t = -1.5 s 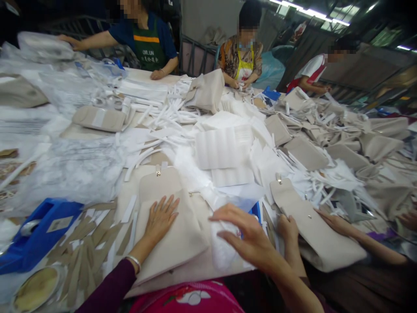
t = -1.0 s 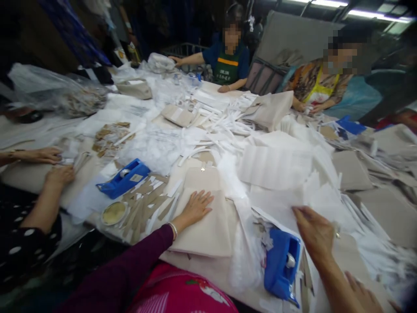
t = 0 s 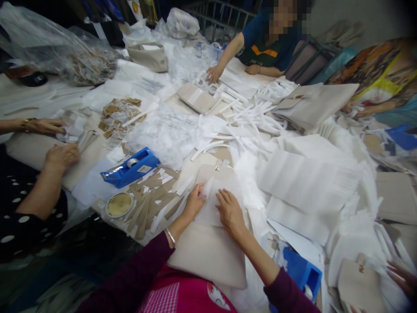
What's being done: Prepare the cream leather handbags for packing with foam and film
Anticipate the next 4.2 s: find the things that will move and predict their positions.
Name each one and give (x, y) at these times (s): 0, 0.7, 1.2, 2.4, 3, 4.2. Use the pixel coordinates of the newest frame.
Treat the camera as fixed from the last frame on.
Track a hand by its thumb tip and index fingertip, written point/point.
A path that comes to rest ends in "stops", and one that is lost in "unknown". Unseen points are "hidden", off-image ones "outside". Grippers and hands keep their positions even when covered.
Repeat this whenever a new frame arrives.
thin white foam sheet: (216, 200) (215, 204) (216, 214) stops
left hand: (204, 198)/(205, 186) (201, 191)/(207, 178) (215, 197)/(214, 192) (214, 207)/(216, 191) (215, 206)/(215, 189) (215, 208)/(217, 194)
right hand: (218, 206)/(215, 197) (209, 213)/(212, 196) (222, 200)/(224, 196) (227, 195)/(228, 193) (227, 153)/(226, 150) (218, 188)/(218, 185)

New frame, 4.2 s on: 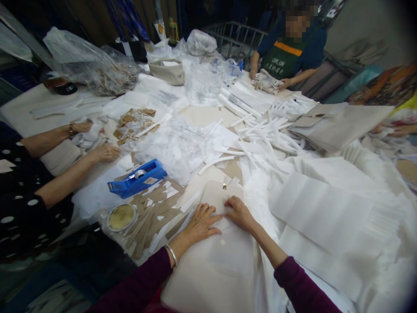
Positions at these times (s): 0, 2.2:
cream leather handbag with straps: (215, 254) outside
left hand: (221, 235)/(224, 218) (208, 251)/(208, 227)
right hand: (226, 210)/(226, 206) (222, 252)/(227, 253)

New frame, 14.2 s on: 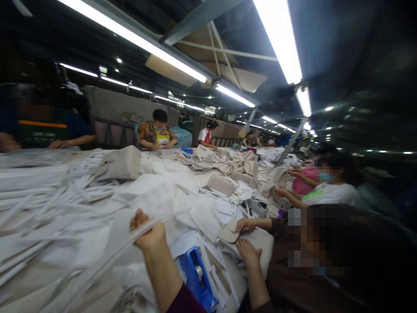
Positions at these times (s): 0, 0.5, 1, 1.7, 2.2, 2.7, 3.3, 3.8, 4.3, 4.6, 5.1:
white ribbed foam sheet: hidden (151, 233) (151, 233) (151, 233) (151, 233) (151, 233) (151, 233) (141, 216) outside outside outside

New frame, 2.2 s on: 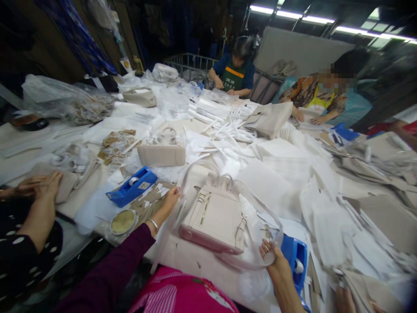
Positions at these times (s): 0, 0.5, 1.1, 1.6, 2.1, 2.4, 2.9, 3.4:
white ribbed foam sheet: (268, 184) (268, 184) (268, 184) (280, 171) (216, 198) (219, 219) (223, 202) (231, 199)
left hand: (183, 194)/(181, 191) (186, 189)/(189, 181) (241, 224)/(240, 215) (244, 229)/(246, 216) (243, 234)/(248, 229) (231, 261)/(243, 267) (204, 206)/(203, 201) (202, 200)/(202, 199)
right hand: (272, 246)/(270, 245) (268, 246)/(267, 241) (266, 194)/(270, 190) (285, 181)/(286, 189) (249, 211)/(239, 204) (246, 221)/(239, 216) (244, 217)/(240, 209) (246, 217)/(244, 209)

